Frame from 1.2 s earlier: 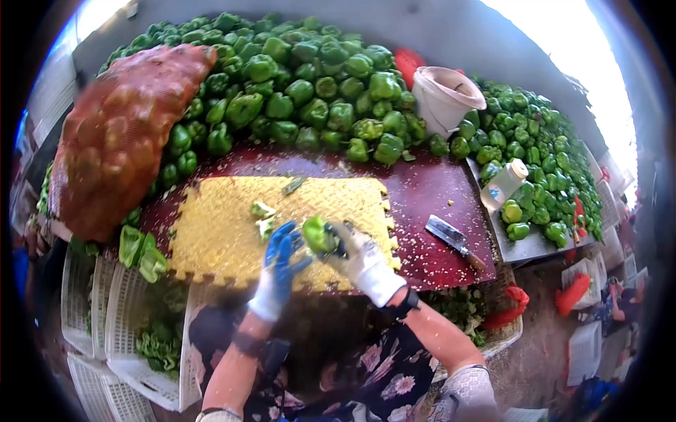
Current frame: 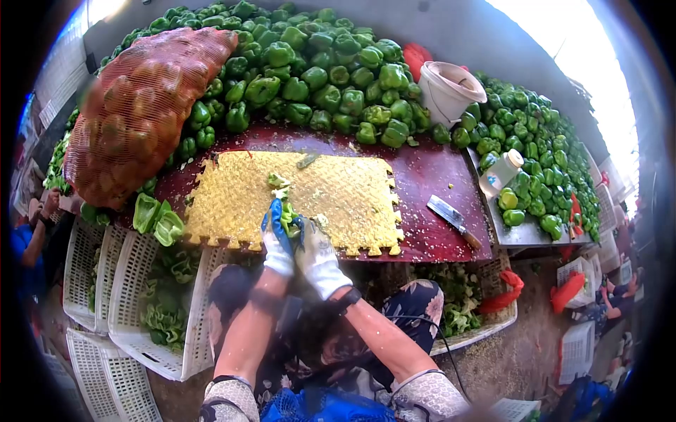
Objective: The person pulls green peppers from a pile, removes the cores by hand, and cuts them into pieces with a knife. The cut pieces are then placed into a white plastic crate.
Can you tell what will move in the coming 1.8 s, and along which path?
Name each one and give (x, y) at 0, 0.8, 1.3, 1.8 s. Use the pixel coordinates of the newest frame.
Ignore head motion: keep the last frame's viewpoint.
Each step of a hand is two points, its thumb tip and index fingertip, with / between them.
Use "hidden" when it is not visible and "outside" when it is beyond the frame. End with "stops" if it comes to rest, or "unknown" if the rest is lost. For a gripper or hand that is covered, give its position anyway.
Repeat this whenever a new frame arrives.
green bell pepper: (288, 218) (146, 254) (157, 216) (125, 263)
split green pepper halves: (157, 219) (157, 219) (162, 220) (155, 268)
left hand: (271, 203)/(280, 201) (117, 238)/(132, 231) (165, 217)/(142, 203) (159, 245)/(145, 237)
right hand: (299, 239)/(302, 218) (440, 251)/(448, 229) (285, 223)/(288, 196) (290, 199)/(283, 184)

